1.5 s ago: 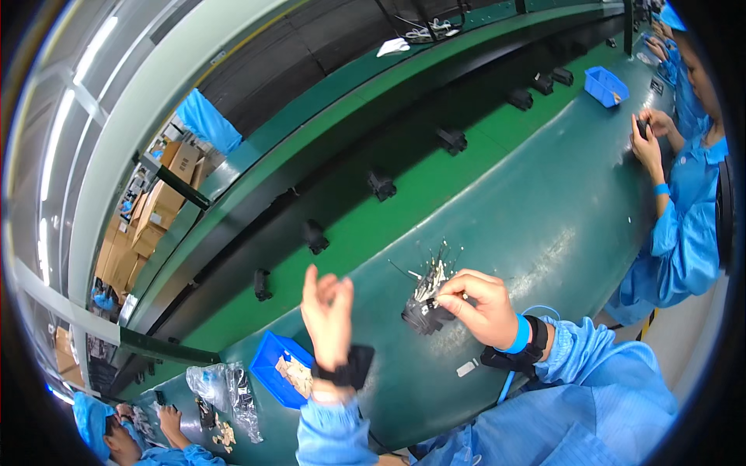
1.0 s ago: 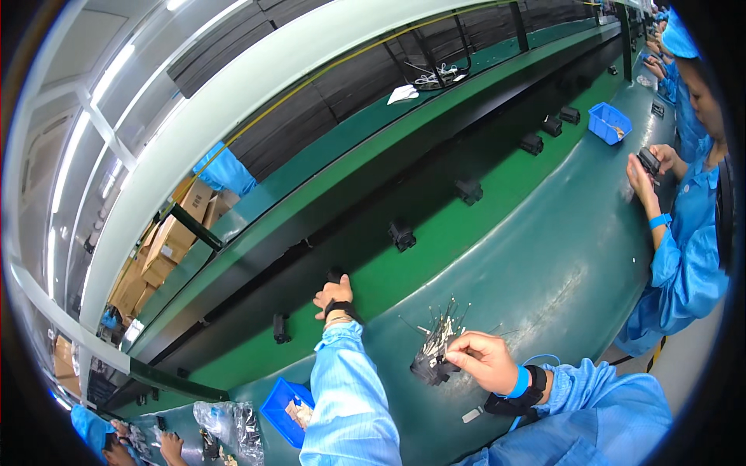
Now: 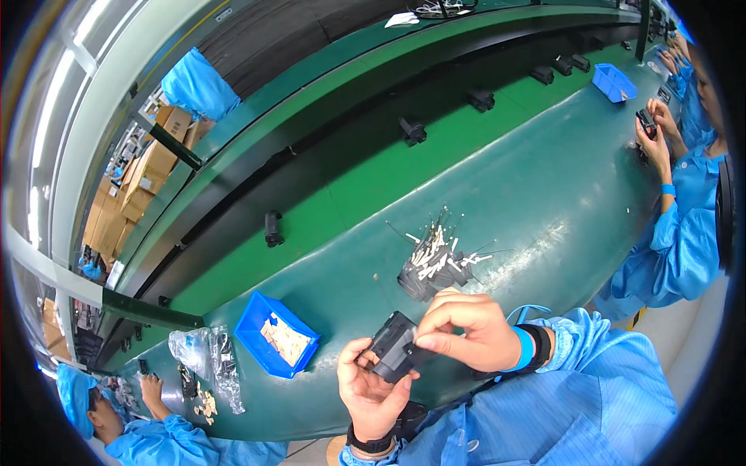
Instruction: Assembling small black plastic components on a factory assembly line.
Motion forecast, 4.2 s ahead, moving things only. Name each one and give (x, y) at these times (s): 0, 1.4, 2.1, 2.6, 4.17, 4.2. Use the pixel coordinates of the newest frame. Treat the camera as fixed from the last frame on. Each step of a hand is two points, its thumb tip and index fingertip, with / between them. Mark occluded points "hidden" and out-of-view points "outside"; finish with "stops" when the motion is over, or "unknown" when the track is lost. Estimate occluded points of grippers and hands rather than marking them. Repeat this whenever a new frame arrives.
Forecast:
black flexible antenna with wire: (413, 346) (391, 361) stops
right hand: (423, 344)/(420, 339) (412, 366)/(415, 361) (411, 364)/(415, 360) (412, 363)/(416, 359) stops

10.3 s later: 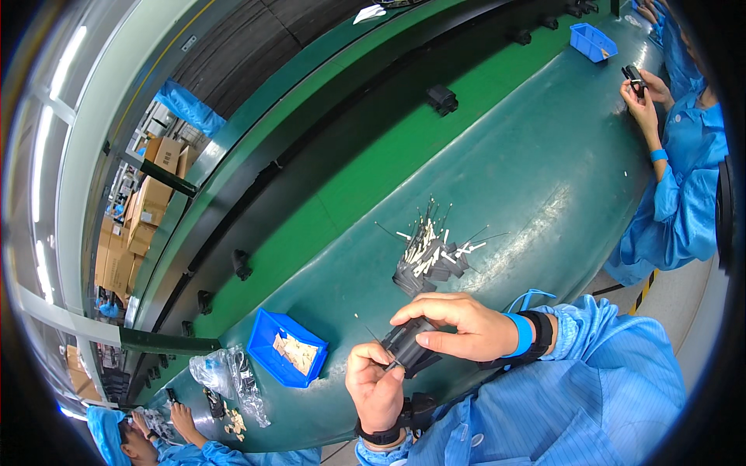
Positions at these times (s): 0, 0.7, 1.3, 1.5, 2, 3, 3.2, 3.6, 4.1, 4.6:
black plastic housing: (409, 346) (410, 348) (413, 352) (412, 355) (408, 352) (388, 333) (390, 331) (374, 331) (367, 337) (368, 342)
black flexible antenna with wire: (393, 365) (395, 364) (398, 366) (397, 367) (394, 366) (373, 348) (377, 346) (378, 352) (378, 360) (376, 366)
left hand: (401, 370)/(382, 357) (401, 372)/(380, 359) (406, 378)/(387, 368) (406, 379)/(384, 370) (404, 371)/(370, 361) (405, 364)/(360, 326) (411, 360)/(361, 324) (412, 353)/(347, 336) (406, 372)/(344, 351) (403, 371)/(347, 356)
right hand: (419, 342)/(395, 319) (419, 345)/(397, 324) (424, 350)/(399, 330) (422, 353)/(398, 334) (422, 353)/(398, 332) (419, 358)/(408, 322) (416, 357)/(409, 332) (412, 371)/(409, 360) (406, 360)/(402, 345) (402, 368)/(405, 357)

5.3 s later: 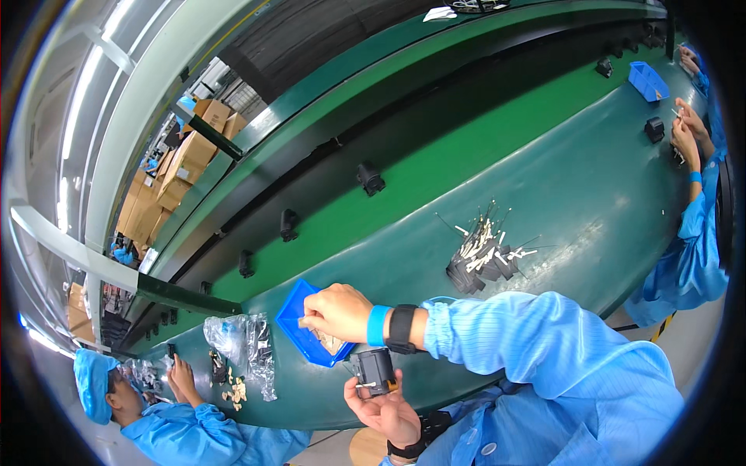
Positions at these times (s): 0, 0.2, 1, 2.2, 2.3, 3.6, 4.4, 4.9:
black plastic housing: (374, 370) (361, 374) (372, 350) (460, 322) (463, 320) (484, 114) (501, 115) (501, 115)
black flexible antenna with wire: (377, 386) (369, 389) (405, 363) (416, 354) (417, 354) (476, 113) hidden hidden
black flexible antenna with wire: hidden hidden hidden hidden hidden hidden (461, 262) (457, 316)
left hand: (390, 394)/(349, 378) (385, 394)/(342, 380) (425, 379)/(379, 345) (434, 368)/(400, 338) (435, 364)/(402, 337) (431, 312)/(400, 288) (431, 310)/(416, 293) (429, 316)/(462, 317)
right hand: (305, 315)/(315, 315) (318, 311)/(321, 311) (420, 376)/(422, 350) (429, 334)/(415, 308) (431, 330)/(417, 305) (493, 129)/(499, 126) (468, 265)/(470, 256) (482, 314)/(474, 309)

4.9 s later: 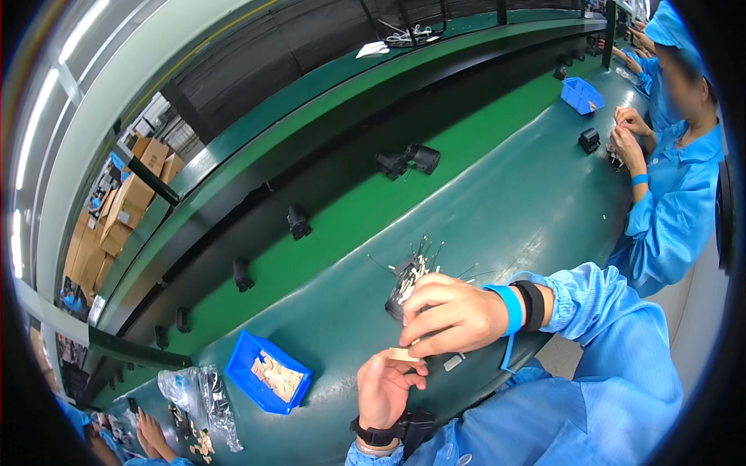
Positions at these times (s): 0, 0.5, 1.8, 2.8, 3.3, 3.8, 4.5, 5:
black flexible antenna with wire: (402, 354) (393, 351) (382, 377) (323, 406) (377, 373) (401, 374) (403, 368) (399, 349)
tan adhesive backing paper: (402, 354) (397, 352) (390, 375) hidden hidden hidden hidden hidden
left hand: (374, 357)/(408, 354) (394, 367)/(404, 363) (398, 382)/(397, 376) (344, 411)/(318, 388) (384, 401)/(354, 344) (403, 388)/(384, 380) (406, 377)/(391, 373) (391, 365)/(387, 363)
right hand: (426, 351)/(416, 347) (424, 338)/(420, 327) (405, 377)/(410, 371) (329, 379)/(329, 380) (396, 389)/(388, 397) (413, 379)/(419, 376) (423, 380)/(413, 366) (423, 349)/(413, 343)

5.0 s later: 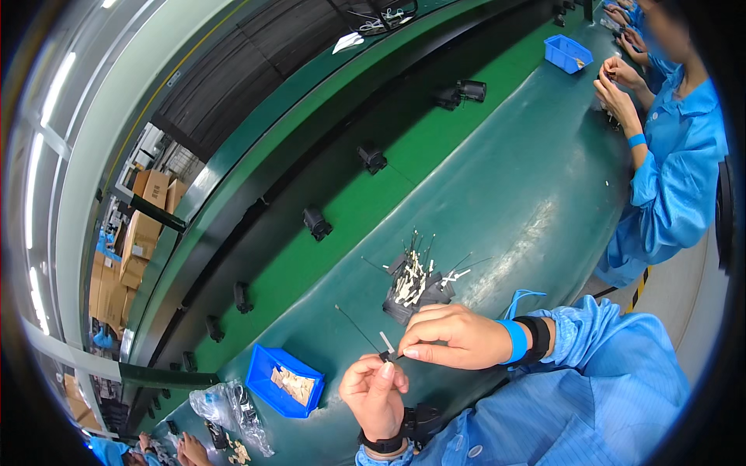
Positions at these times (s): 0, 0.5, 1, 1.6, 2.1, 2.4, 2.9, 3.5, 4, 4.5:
black plastic housing: (317, 224) (317, 224) (317, 224) (317, 224) (348, 219) (395, 394) (369, 400) (380, 394) (387, 388) (391, 389)
black flexible antenna with wire: (390, 353) (396, 345) (400, 334) (427, 288) (441, 268) (415, 360) (402, 401) (387, 400) (386, 403) (386, 408)
left hand: (386, 368)/(383, 366) (386, 358)/(384, 353) (402, 346)/(392, 336) (344, 209)/(308, 186) (376, 257)/(339, 214) (424, 414)/(401, 361) (376, 410)/(356, 378) (403, 420)/(367, 402) stops
right hand: (411, 353)/(402, 346) (408, 362)/(397, 339) (411, 329)/(408, 325) (430, 283)/(426, 284) (444, 267)/(440, 266) (424, 356)/(416, 357) (409, 400)/(404, 395) (402, 399)/(400, 398) (401, 403)/(399, 403) (400, 408)/(397, 403)

